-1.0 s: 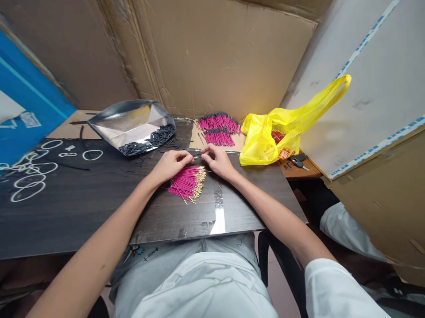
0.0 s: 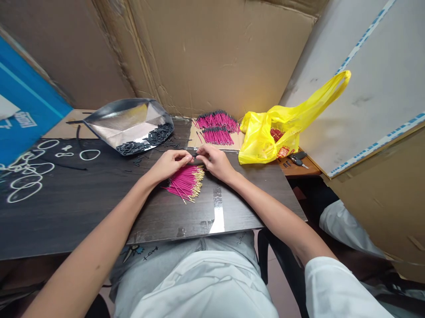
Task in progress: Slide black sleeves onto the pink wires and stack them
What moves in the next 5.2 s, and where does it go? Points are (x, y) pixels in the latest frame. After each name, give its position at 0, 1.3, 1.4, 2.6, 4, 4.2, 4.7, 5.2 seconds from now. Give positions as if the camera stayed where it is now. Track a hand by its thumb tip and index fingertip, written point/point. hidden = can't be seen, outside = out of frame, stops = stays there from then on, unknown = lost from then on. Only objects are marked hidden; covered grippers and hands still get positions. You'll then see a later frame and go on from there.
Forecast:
left hand: (195, 158)/(191, 166) (196, 157)/(189, 165) (196, 157)/(190, 165) (194, 158)/(192, 165) (189, 151)/(195, 142) (191, 153)/(197, 150) (194, 153)/(197, 151) (195, 152)/(193, 149)
right hand: (197, 157)/(198, 157) (196, 153)/(197, 158) (196, 152)/(198, 157) (201, 150)/(203, 154) (187, 159)/(196, 164) (185, 161)/(195, 168) (194, 152)/(199, 161) (194, 155)/(198, 164)

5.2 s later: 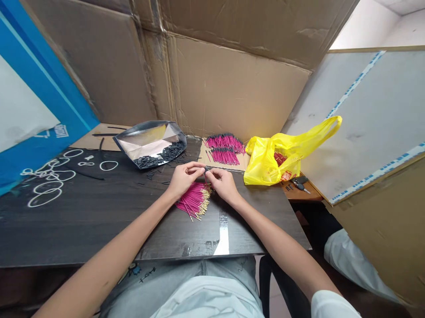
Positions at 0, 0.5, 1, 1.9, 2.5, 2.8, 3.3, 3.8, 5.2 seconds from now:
small bunch of pink wires: (207, 170) (206, 174) (209, 181) (203, 175) (203, 175) (218, 163) (231, 155) hidden hidden
left hand: (208, 170)/(206, 168) (206, 168)/(206, 165) (207, 169)/(208, 169) (206, 170)/(203, 174) (204, 168)/(202, 172) (202, 166)/(202, 163) (196, 166)/(198, 168) (196, 168)/(200, 164) (201, 166)/(205, 163)
right hand: (207, 173)/(209, 182) (202, 173)/(205, 183) (204, 172)/(203, 179) (203, 179)/(203, 183) (205, 182)/(207, 185) (218, 168)/(219, 171) (233, 156)/(233, 159) (226, 159)/(228, 163) (209, 178)/(212, 180)

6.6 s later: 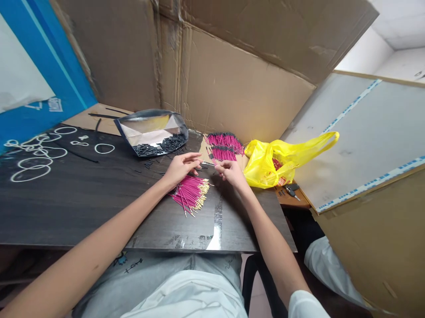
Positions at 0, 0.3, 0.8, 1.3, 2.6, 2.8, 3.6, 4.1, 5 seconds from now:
small bunch of pink wires: (214, 162) (233, 153) (229, 155) hidden hidden hidden hidden hidden hidden
left hand: (204, 163)/(204, 156) (200, 163)/(202, 161) (197, 163)/(201, 162) (198, 178)/(200, 179) (202, 172)/(196, 176) (202, 171)/(197, 175) (205, 174)/(200, 178) (205, 173)/(199, 177) (202, 170)/(196, 173)
right hand: (216, 166)/(218, 170) (236, 153)/(235, 157) (232, 154)/(232, 158) (218, 173)/(214, 171) (208, 168)/(206, 166) (211, 163)/(209, 165) (210, 164)/(208, 165) (208, 167)/(206, 169) (206, 170)/(204, 170)

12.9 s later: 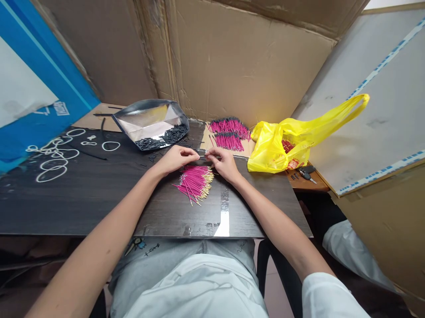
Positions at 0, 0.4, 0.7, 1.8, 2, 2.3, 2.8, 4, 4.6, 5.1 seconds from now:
small bunch of pink wires: (202, 157) (202, 157) (202, 157) (204, 158) (205, 157) (204, 156) (203, 155) (201, 165) (198, 155) (234, 143)
left hand: (202, 158)/(200, 162) (202, 159)/(199, 162) (202, 158)/(199, 162) (205, 158)/(202, 162) (205, 155)/(203, 160) (206, 156)/(204, 161) (203, 156)/(199, 162) (206, 155)/(205, 153) (199, 149)/(196, 145) (198, 148)/(198, 138)
right hand: (208, 156)/(206, 157) (208, 157)/(206, 157) (207, 156)/(203, 157) (206, 155)/(205, 156) (208, 152)/(206, 153) (203, 156)/(206, 156) (205, 153)/(208, 153) (199, 161)/(205, 164) (200, 160)/(202, 163) (235, 142)/(237, 147)

